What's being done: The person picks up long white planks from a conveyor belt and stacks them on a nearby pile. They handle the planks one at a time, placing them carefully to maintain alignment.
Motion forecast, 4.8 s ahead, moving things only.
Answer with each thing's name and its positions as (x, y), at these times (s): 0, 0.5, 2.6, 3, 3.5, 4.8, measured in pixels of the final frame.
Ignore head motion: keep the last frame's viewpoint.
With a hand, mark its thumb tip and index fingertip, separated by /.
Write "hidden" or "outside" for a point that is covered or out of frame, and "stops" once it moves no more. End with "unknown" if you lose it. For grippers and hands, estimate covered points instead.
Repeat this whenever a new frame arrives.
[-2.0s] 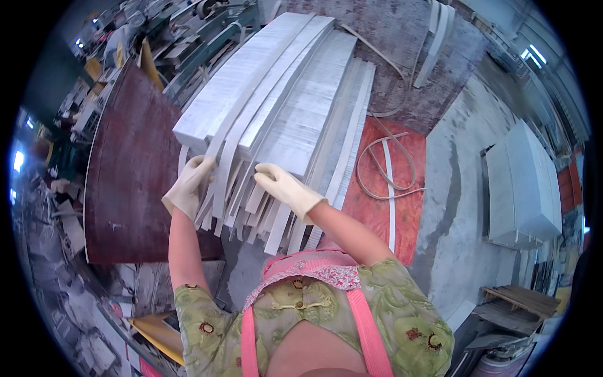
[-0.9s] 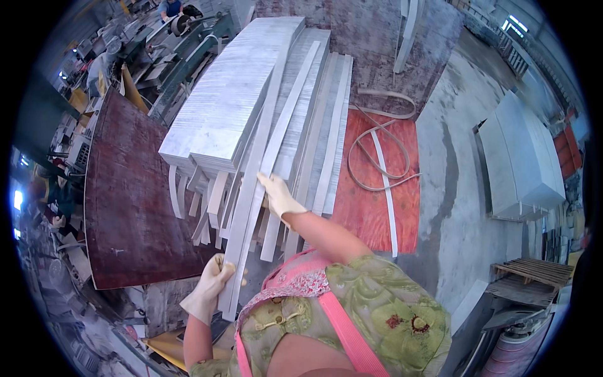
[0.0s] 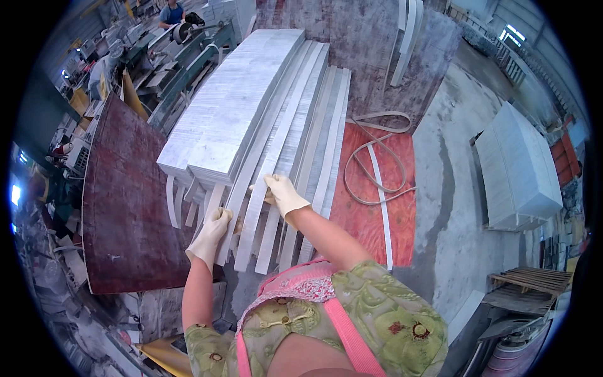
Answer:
left hand: (230, 209)/(233, 213) (230, 203)/(233, 207) (322, 275)/(317, 278) (339, 304)/(333, 308) (287, 317)/(285, 317) outside
right hand: (265, 175)/(260, 179) (271, 167)/(268, 169) (342, 255)/(338, 250) (383, 275)/(384, 276) (366, 258)/(365, 257) (294, 302)/(292, 295)

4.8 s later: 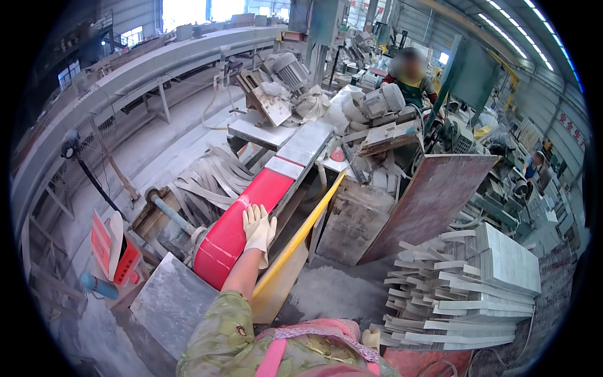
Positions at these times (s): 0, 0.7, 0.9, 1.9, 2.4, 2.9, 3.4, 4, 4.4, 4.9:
right hand: (366, 331)/(368, 329) (363, 314)/(362, 314) (361, 308)/(358, 311) (367, 316)/(368, 316) stops

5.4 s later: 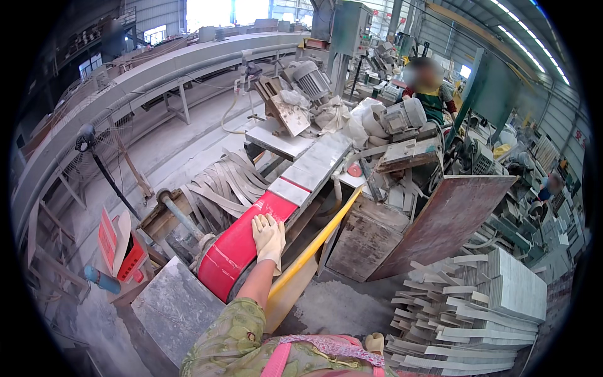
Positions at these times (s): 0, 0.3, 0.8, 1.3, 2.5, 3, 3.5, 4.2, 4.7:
left hand: (280, 223)/(266, 215) (279, 223)/(265, 215) (280, 223)/(265, 215) (280, 223)/(265, 215) (278, 223)/(264, 214) (278, 223)/(265, 214) (273, 213)/(260, 213) (273, 214)/(266, 201) (274, 213)/(265, 202)

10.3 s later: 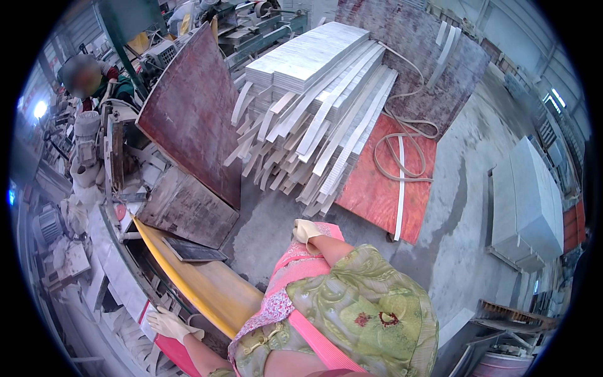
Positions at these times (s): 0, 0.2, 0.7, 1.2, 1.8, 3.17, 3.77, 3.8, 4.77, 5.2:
left hand: (157, 308)/(148, 315) (157, 308)/(147, 315) (157, 308)/(147, 315) (156, 308)/(147, 315) (157, 308)/(149, 315) (157, 307)/(146, 311) (163, 309)/(152, 313) (164, 310)/(153, 314) (167, 323)/(169, 343) (156, 319)/(162, 334)
right hand: (292, 227)/(293, 228) (295, 229)/(296, 228) (296, 229)/(297, 228) (296, 230)/(297, 228) (297, 231)/(298, 227) (297, 229)/(299, 227) (298, 230)/(301, 228) (297, 229)/(300, 227) (271, 212)/(271, 213) (166, 251)/(163, 248)

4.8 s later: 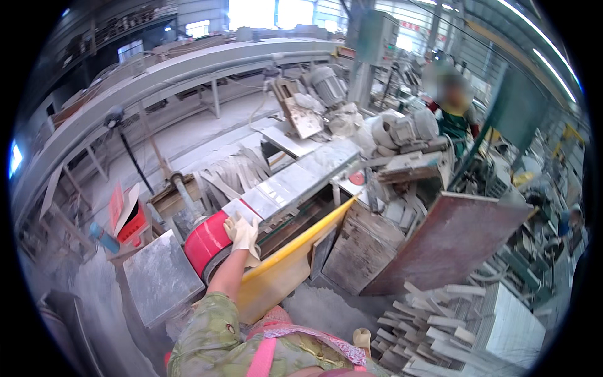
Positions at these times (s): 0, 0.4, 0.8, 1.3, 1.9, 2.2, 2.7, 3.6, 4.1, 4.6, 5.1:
small white marble tile: (240, 210) (240, 210) (236, 208) (242, 210) (228, 217) (244, 206) (245, 208) (260, 190) (266, 185) stops
small white marble tile: (261, 202) (261, 202) (261, 202) (261, 202) (261, 202) (252, 201) (248, 207) hidden hidden hidden hidden
small white marble tile: hidden hidden hidden hidden (266, 187) (266, 187) (266, 187) (281, 177) hidden hidden hidden
small white marble tile: hidden hidden hidden hidden hidden hidden hidden (292, 161) (292, 161) (277, 177) hidden
left hand: (254, 219)/(234, 212) (260, 211)/(244, 210) (244, 208)/(248, 214) (242, 207)/(248, 214) (227, 215)/(232, 220) (242, 203)/(246, 212) (248, 205)/(245, 210) (264, 190)/(256, 196) (274, 184)/(260, 194) (278, 181)/(261, 180) (276, 184)/(256, 180)
right hand: (355, 332)/(355, 330) (327, 238)/(329, 232) (260, 231)/(258, 210) (251, 216)/(253, 210) (252, 219)/(261, 202) (254, 198)/(256, 201) (265, 212)/(270, 198) (283, 186)/(284, 186) (289, 195)/(294, 180) (281, 186)/(278, 188) (302, 179)/(305, 180)

